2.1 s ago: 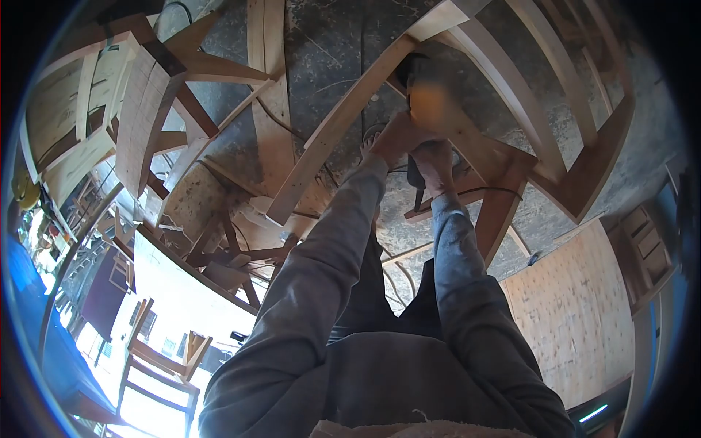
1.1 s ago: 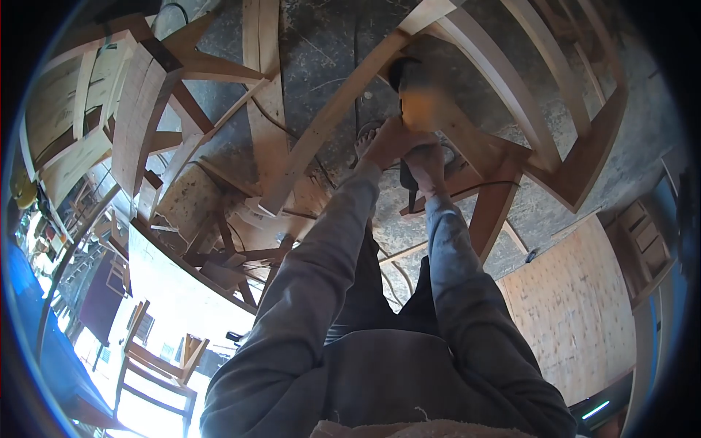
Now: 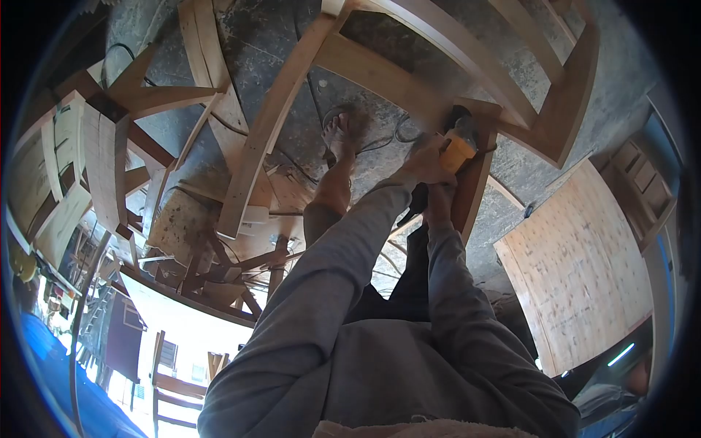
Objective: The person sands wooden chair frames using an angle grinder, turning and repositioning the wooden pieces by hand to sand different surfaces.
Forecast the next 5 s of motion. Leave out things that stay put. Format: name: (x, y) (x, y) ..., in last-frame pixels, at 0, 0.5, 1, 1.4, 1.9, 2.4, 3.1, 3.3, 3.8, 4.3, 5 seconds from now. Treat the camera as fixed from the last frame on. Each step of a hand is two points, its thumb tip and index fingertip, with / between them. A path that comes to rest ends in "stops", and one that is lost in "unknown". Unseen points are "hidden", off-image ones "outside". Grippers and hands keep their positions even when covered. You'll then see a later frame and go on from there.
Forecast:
yellow corded angle grinder: (455, 153) (414, 147) (354, 111) (407, 139) (365, 92) (450, 141) (386, 124) (354, 102) (450, 150) (477, 212) (535, 279)
left hand: (454, 183)/(442, 137) (417, 177)/(404, 151) (376, 145)/(361, 132) (412, 169)/(397, 144) (382, 118)/(370, 110) (451, 172)/(439, 139) (395, 157)/(385, 141) (369, 129)/(357, 121) (451, 180)/(438, 151) (468, 217)/(480, 206) (543, 322)/(542, 297)
right hand: (426, 170)/(430, 165) (384, 173)/(389, 167) (344, 155)/(351, 140) (379, 169)/(385, 162) (351, 131)/(355, 121) (421, 161)/(424, 157) (363, 159)/(369, 147) (337, 143)/(344, 127) (419, 170)/(424, 164) (463, 264)/(458, 248) (524, 330)/(520, 309)

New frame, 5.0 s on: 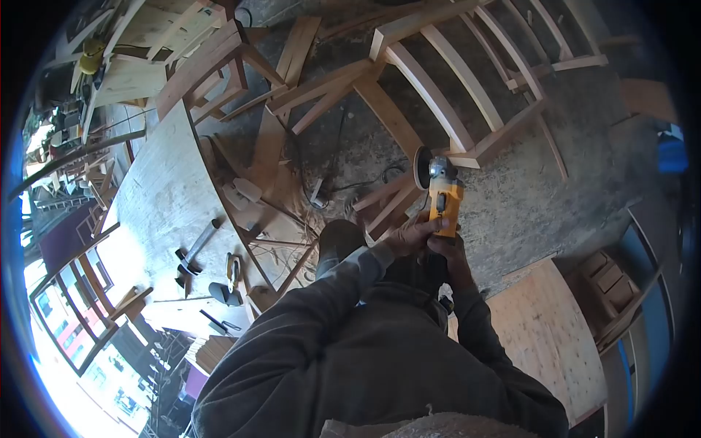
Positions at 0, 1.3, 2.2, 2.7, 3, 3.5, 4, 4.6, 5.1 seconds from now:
yellow corded angle grinder: (444, 206) (210, 235) (192, 195) (186, 215) (191, 216) stops
wooden chair frame with slatted back: (407, 109) (407, 109) (407, 109) (407, 109) (407, 109) (407, 109) (413, 115) (392, 133) (412, 140)
left hand: (448, 222)/(452, 228) (218, 251)/(219, 244) (205, 198)/(200, 202) (198, 227)/(179, 233) (305, 235)/(314, 231) (368, 214)/(357, 213) (358, 241)/(354, 246) (336, 222)/(345, 208) (310, 221)/(330, 221)
right hand: (433, 242)/(431, 230) (388, 274)/(395, 266) (462, 300)/(465, 298) (478, 274)/(482, 271) (488, 193)/(494, 187) (437, 108)/(451, 83) (429, 107)/(439, 99) (406, 123)/(413, 115) (455, 141)/(460, 137)

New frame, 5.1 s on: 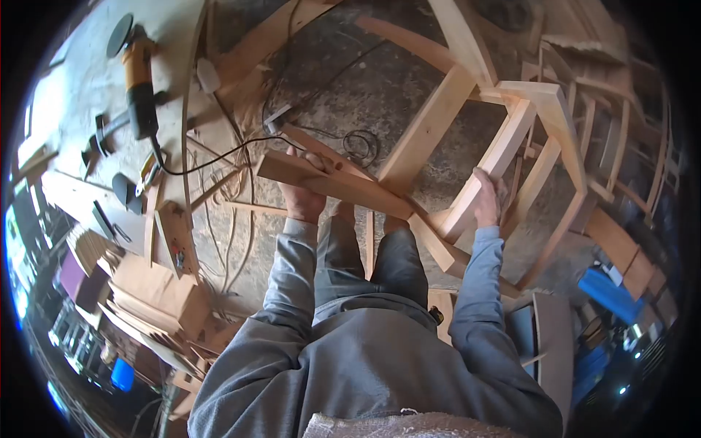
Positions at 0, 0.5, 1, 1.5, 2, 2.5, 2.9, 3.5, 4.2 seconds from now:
wooden chair frame with slatted back: (449, 142) (483, 138) (512, 174) (521, 206) (511, 197) (508, 195) (511, 193) (514, 199) (510, 194)
left hand: (284, 154)/(312, 168) (506, 165)/(498, 198) (575, 315)/(559, 310) (571, 311)/(557, 306) (551, 308)/(543, 289) (536, 283)/(528, 275) (537, 273)/(524, 270) (519, 258)/(507, 255) (425, 225)/(425, 220)
right hand: (477, 169)/(478, 167) (492, 191)/(482, 186) (506, 230)/(489, 219) (494, 228)/(477, 217) (490, 229)/(473, 218) (491, 238)/(475, 228) (503, 252)/(494, 240) (513, 310)/(512, 286) (482, 390)/(487, 385)

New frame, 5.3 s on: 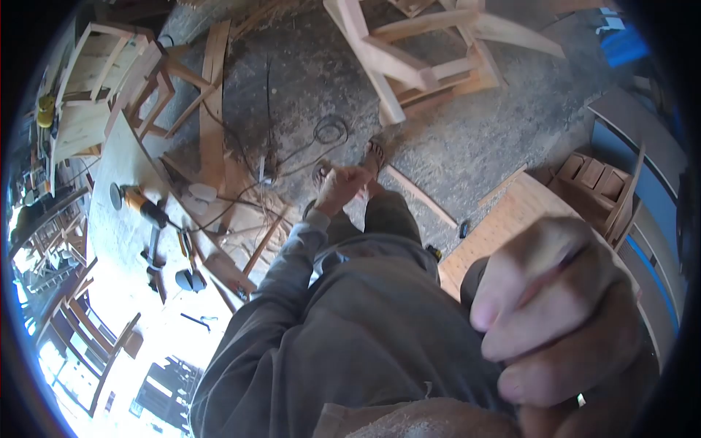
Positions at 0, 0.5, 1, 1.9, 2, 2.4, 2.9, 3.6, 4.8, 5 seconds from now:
yellow corded angle grinder: (137, 200) (137, 200) (137, 200) (137, 200) (137, 200) (137, 200) (137, 200) (137, 202) (179, 85) (259, 19)
left hand: (364, 177)/(365, 179) (250, 254)/(250, 231) outside (357, 163)/(357, 149) (345, 160)/(341, 149) (207, 191)/(198, 191) (147, 206)/(142, 203) (154, 201)/(143, 218) (181, 102)/(191, 83) (253, 46)/(271, 13)
right hand: (519, 434)/(533, 405) outside unknown

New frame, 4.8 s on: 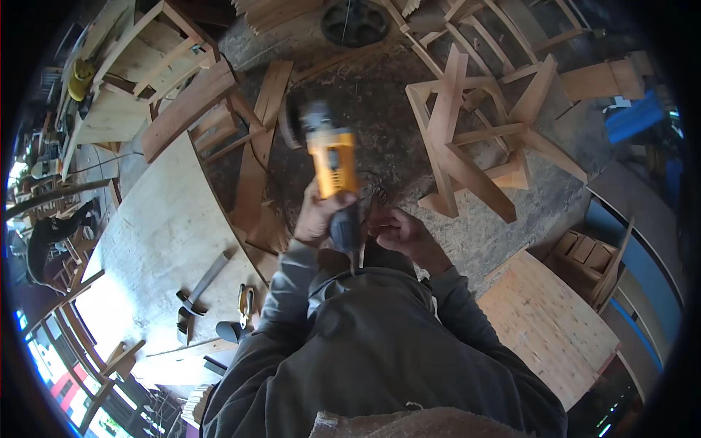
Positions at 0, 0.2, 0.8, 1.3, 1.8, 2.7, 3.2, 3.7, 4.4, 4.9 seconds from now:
yellow corded angle grinder: (334, 166) (449, 154) (530, 152) (498, 117) (454, 115) (444, 101) (436, 124) (443, 110) (439, 105) (434, 116)
left hand: (353, 197)/(350, 172) (460, 194)/(459, 154) (532, 148)/(531, 151) (495, 105)/(498, 120) (456, 129)/(451, 121) (447, 116)/(443, 113) (437, 139)/(431, 135) (444, 129)/(441, 125) (436, 120)/(434, 116) (434, 130)/(434, 126)
right hand: (380, 237)/(375, 219) (426, 215)/(421, 190) (498, 170)/(500, 162) (461, 106)/(475, 117) (411, 110)/(425, 121) (413, 99)/(428, 106) (404, 122)/(414, 127) (410, 112)/(425, 116) (408, 101)/(420, 109) (405, 111)/(418, 120)

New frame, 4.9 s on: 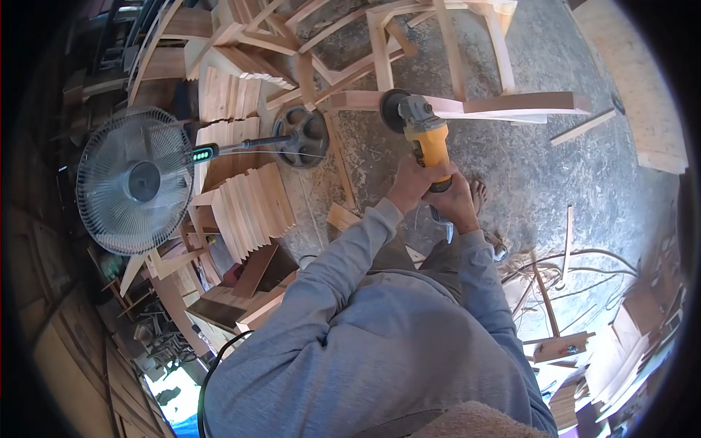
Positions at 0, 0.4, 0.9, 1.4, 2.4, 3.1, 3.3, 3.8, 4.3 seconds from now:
yellow corded angle grinder: (430, 145) (462, 144) (469, 143) (426, 145) (447, 149) (471, 136) (469, 142) (426, 145) (391, 145)
left hand: (450, 169)/(445, 159) (475, 169)/(469, 161) (483, 164)/(478, 152) (441, 170)/(436, 161) (462, 170)/(457, 163) (484, 155)/(477, 148) (479, 164)/(470, 155) (438, 169)/(433, 158) (405, 172)/(401, 157)
right hand: (420, 189)/(433, 166) (446, 183)/(456, 169) (451, 177)/(456, 169) (408, 193)/(420, 175) (430, 190)/(440, 175) (450, 169)/(456, 158) (446, 176)/(451, 166) (406, 191)/(414, 179) (373, 197)/(388, 162)

